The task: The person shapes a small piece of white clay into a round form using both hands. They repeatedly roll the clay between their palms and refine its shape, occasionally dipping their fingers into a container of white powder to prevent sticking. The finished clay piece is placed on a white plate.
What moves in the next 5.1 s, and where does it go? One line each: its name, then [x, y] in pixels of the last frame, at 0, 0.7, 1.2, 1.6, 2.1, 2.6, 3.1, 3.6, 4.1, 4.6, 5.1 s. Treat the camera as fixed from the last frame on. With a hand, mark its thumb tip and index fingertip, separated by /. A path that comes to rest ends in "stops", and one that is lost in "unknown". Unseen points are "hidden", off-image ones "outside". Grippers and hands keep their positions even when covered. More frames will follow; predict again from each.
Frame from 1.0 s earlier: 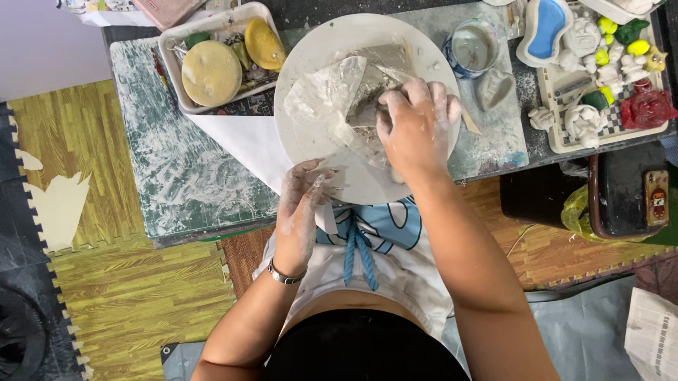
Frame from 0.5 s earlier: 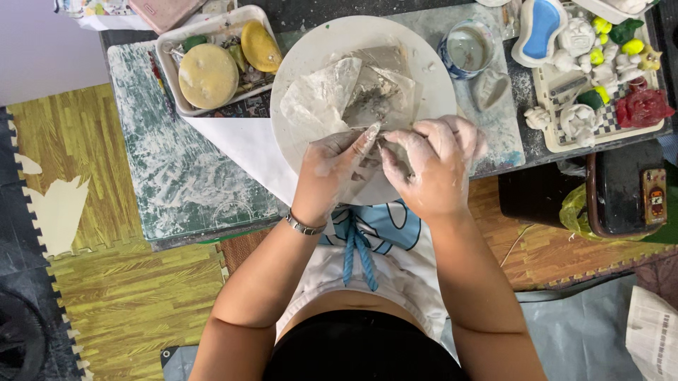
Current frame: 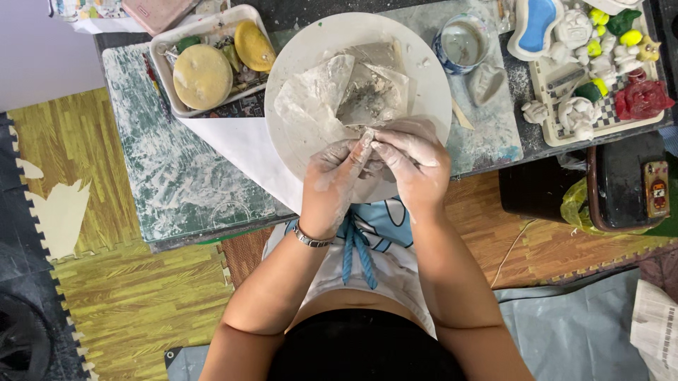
small piece of white clay: [370, 147] [364, 150] [338, 178] [338, 169] [340, 167] [322, 175] [333, 153] [330, 172] [338, 165] [357, 152] [365, 147]
left hand: [363, 147]/[376, 152] [354, 149]/[365, 150] [328, 170]/[345, 184] [330, 163]/[344, 173] [330, 162]/[346, 174] [297, 167]/[325, 172] [270, 129]/[328, 78] [289, 131]/[356, 92] [290, 132]/[364, 97] [338, 141]/[372, 136] [355, 149]/[368, 150]
right hand: [375, 146]/[377, 131] [376, 158]/[378, 138] outside outside outside outside [339, 174]/[335, 151] [346, 188]/[337, 166] [344, 176]/[344, 167] [372, 154]/[374, 147] [370, 153]/[365, 138]

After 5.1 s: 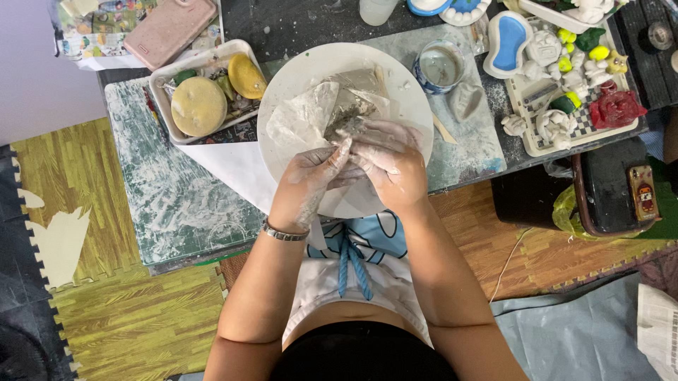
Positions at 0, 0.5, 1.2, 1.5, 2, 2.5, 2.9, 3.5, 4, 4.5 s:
small piece of white clay: [350, 151] [351, 165] [318, 173] [322, 166] [340, 150] [338, 159] [338, 160] [342, 165] [325, 161] [334, 161]
left hand: [341, 153]/[354, 155] [345, 172]/[352, 166] [308, 154]/[320, 173] [314, 151]/[324, 158] [331, 156]/[329, 143] [325, 155]/[328, 150] [324, 153]/[329, 152] [334, 164]/[340, 161] [320, 155]/[331, 159] [330, 164]/[343, 166]
right hand: [354, 156]/[349, 142] [357, 174]/[347, 157] [369, 145]/[373, 128] [366, 142]/[367, 120] [354, 148]/[354, 138] [355, 157]/[357, 150] [354, 162]/[355, 152] [348, 171]/[348, 159] [336, 179]/[332, 162] [339, 183]/[339, 156]

